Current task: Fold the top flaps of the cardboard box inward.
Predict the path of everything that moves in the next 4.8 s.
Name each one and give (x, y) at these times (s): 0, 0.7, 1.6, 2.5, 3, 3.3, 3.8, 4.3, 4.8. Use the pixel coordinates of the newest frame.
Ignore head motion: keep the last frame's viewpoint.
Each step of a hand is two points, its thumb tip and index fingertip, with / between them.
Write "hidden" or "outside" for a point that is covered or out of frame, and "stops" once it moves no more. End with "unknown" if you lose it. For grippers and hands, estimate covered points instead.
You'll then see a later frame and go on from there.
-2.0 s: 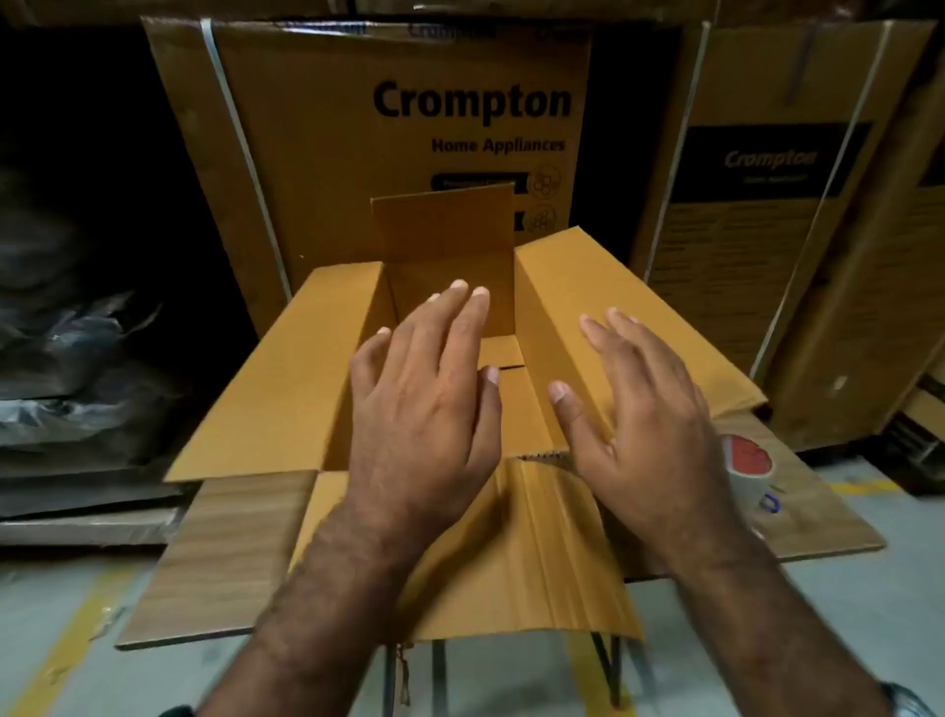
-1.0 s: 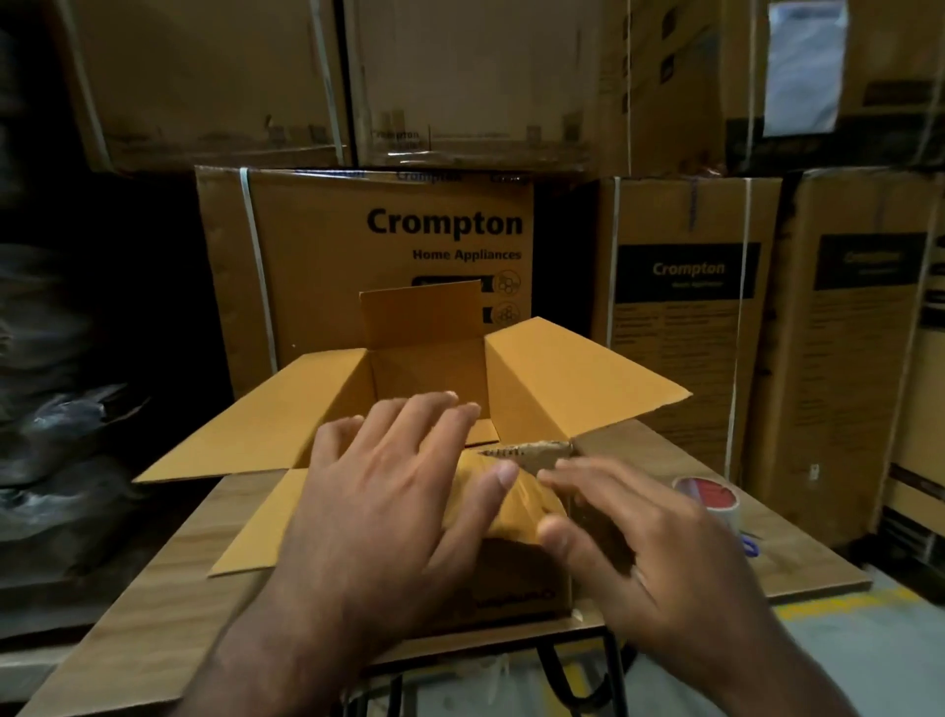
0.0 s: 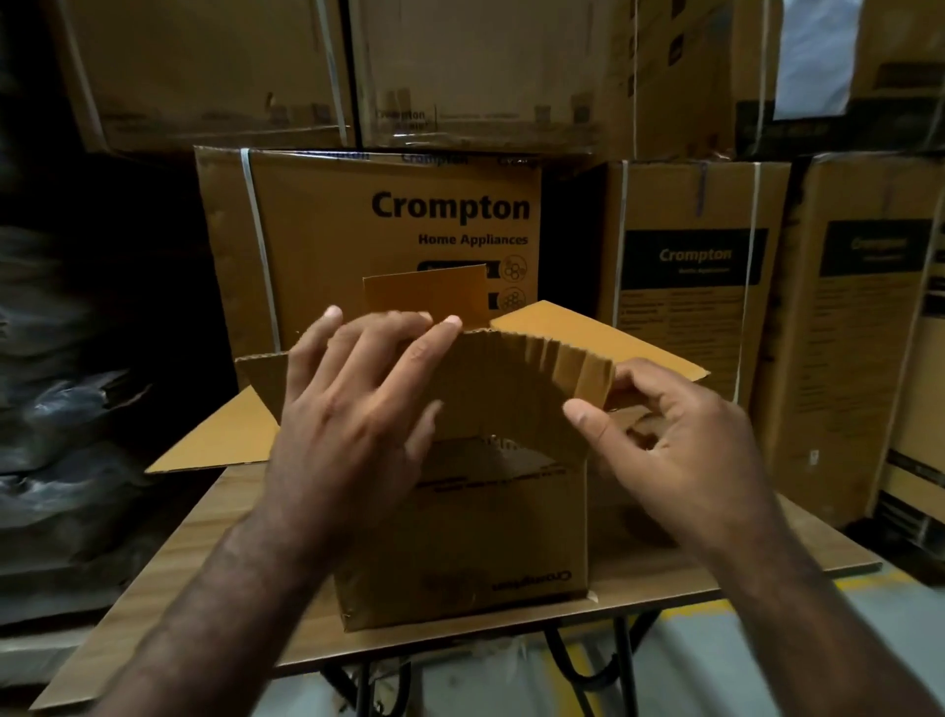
left hand: (431, 410)/(433, 318) (457, 382)/(431, 321) (487, 300)/(494, 292) (485, 338)/(460, 276) (478, 452)/(476, 332) (484, 448)/(477, 361) (485, 437)/(479, 385) (498, 456)/(495, 395) (490, 447)/(490, 391)
right hand: (573, 408)/(580, 393) (541, 376)/(550, 346) (554, 322)/(529, 334) (542, 312)/(526, 314) (553, 397)/(564, 347) (556, 405)/(549, 390) (480, 471)/(473, 415) (538, 472)/(532, 423) (503, 454)/(493, 403)

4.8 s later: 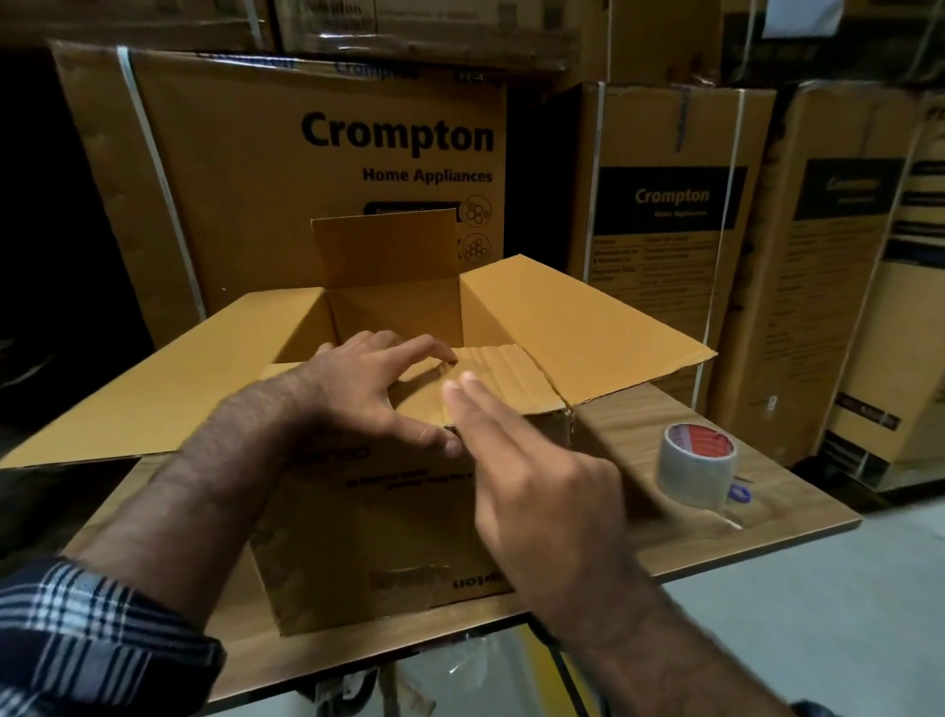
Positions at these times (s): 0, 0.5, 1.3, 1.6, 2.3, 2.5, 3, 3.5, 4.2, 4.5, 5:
open cardboard box: (406, 436) (407, 439) (409, 439) (411, 438) (403, 433) (404, 436) (400, 433) (398, 434) (403, 434) (405, 431) (375, 415)
left hand: (450, 434)/(450, 357) (454, 441)/(452, 364) (453, 442)/(454, 373) (455, 442)/(455, 375) (460, 433)/(450, 367) (457, 445)/(451, 372) (465, 435)/(456, 373) (466, 434)/(455, 374) (463, 441)/(460, 376) (470, 399)/(460, 380) (635, 411)/(611, 364)
right hand: (467, 444)/(452, 378) (529, 435)/(521, 399) (512, 497)/(497, 411) (539, 506)/(524, 420) (470, 524)/(476, 406) (468, 508)/(498, 407) (550, 468)/(592, 385) (535, 463)/(581, 399) (511, 499)/(550, 413) (411, 533)/(474, 431) (592, 539)/(587, 496)

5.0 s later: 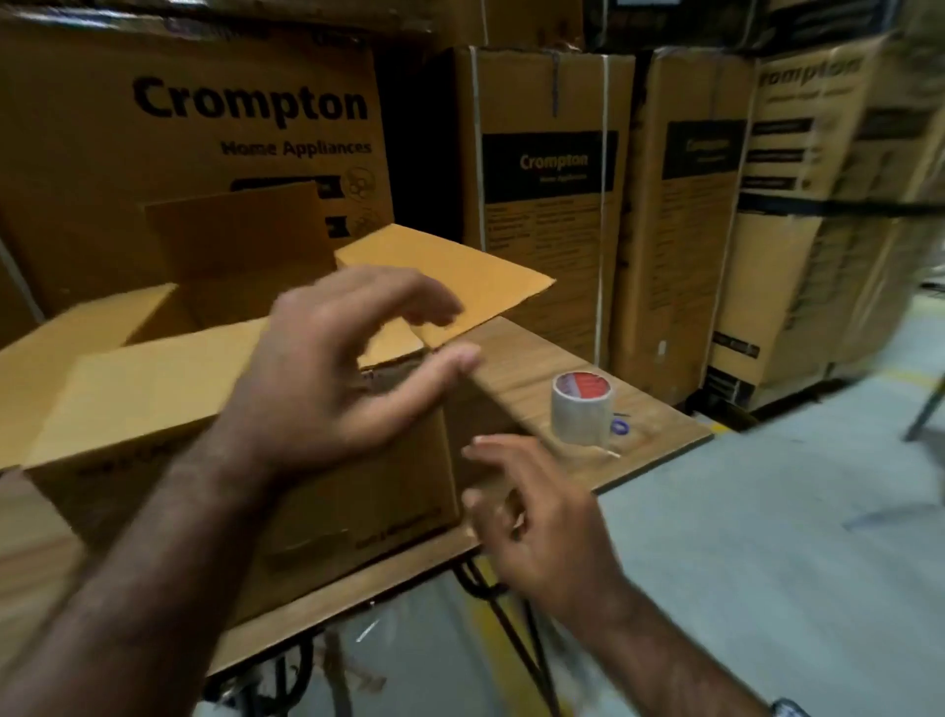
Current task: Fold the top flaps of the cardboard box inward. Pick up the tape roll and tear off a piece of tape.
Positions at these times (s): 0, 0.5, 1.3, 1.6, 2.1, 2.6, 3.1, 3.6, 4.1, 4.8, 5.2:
clear tape roll: (582, 407) (582, 407) (574, 414) (563, 429) (564, 482) (571, 581) (556, 515) (535, 462) (538, 457) (599, 603) (603, 608)
left hand: (463, 356)/(453, 316) (595, 446)/(583, 413) (560, 445)/(575, 384) (571, 445)/(582, 396) (618, 464)/(590, 392) (620, 573)/(558, 480) (626, 508)/(579, 413) (596, 458)/(578, 411) (582, 484)/(580, 439) (652, 571)/(612, 550) (634, 554)/(597, 556)
right hand: (470, 487)/(465, 448) (605, 423)/(639, 416) (587, 442)/(601, 407) (589, 425)/(592, 419) (608, 434)/(606, 439) (577, 491)/(588, 489) (602, 447)/(609, 449) (633, 426)/(636, 430) (646, 439)/(649, 443) (621, 440)/(626, 437) (557, 466)/(564, 461)

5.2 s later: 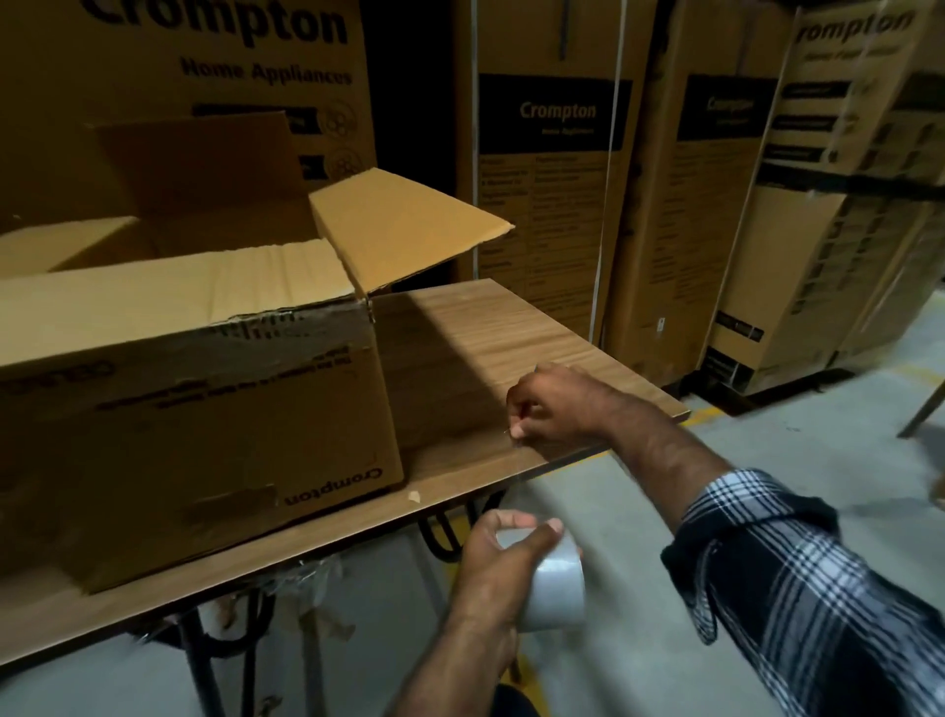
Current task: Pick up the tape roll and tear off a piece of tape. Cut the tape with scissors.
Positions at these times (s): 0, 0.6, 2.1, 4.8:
blue-handled scissors: (555, 376) (550, 378) (620, 441) outside
left hand: (573, 528)/(538, 527) (561, 530)/(530, 530) (537, 523)/(534, 521) unknown
right hand: (511, 432)/(519, 428) (523, 398)/(545, 372) (644, 412)/(636, 395) outside

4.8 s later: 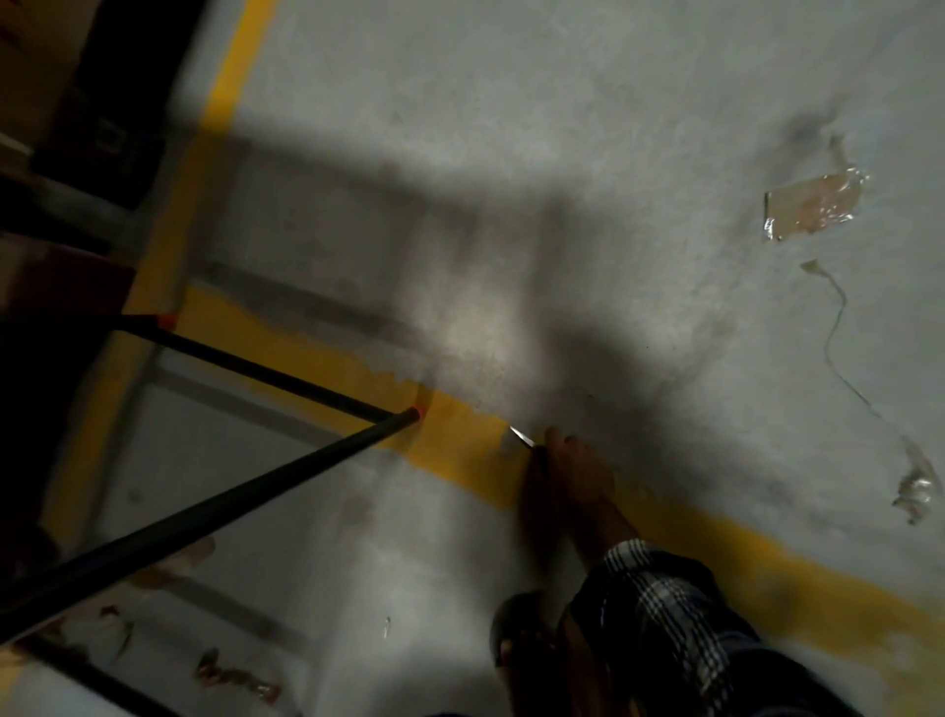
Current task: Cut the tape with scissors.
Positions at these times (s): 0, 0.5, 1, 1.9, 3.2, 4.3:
blue-handled scissors: (533, 445) (507, 443) hidden hidden hidden hidden
right hand: (544, 458)/(550, 448) (509, 479)/(511, 471) unknown

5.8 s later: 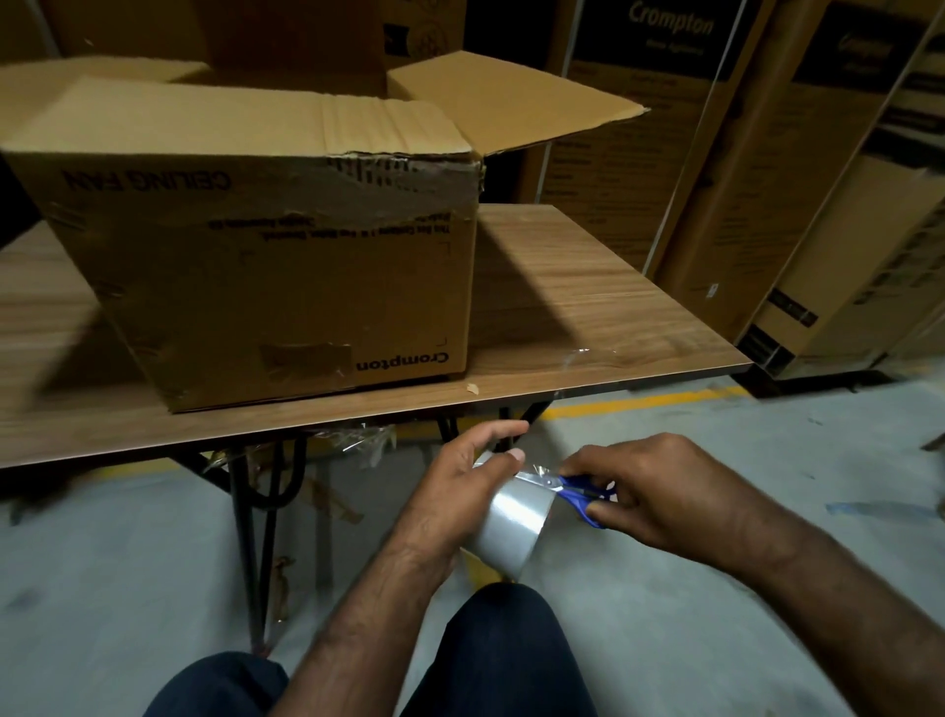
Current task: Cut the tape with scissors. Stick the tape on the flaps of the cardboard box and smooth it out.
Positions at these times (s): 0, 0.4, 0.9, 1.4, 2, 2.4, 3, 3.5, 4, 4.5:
clear tape roll: (506, 520) (528, 516) (701, 288) (613, 285) stops
blue-handled scissors: (558, 486) (585, 479) (742, 214) (589, 248) stops
piece of clear tape: hidden (557, 400) hidden hidden (577, 380) (577, 395) (604, 377) (557, 584) (357, 584) (458, 469)
left hand: (525, 449)/(537, 419) (544, 443)/(551, 413) (722, 299)/(669, 199) (573, 445)/(556, 437) (581, 413)/(583, 425) (584, 417)/(590, 431) (576, 375)/(586, 391) (499, 419)/(509, 397) (346, 501)/(395, 436) (388, 355)/(403, 342)
right hand: (582, 509)/(556, 474) (674, 488)/(610, 465) (722, 323)/(726, 298) (615, 289)/(622, 264) (622, 402)/(613, 419) (588, 399)/(587, 404) (623, 368)/(627, 371) (523, 533)/(538, 536) (344, 520)/(377, 504) (418, 429)/(429, 429)

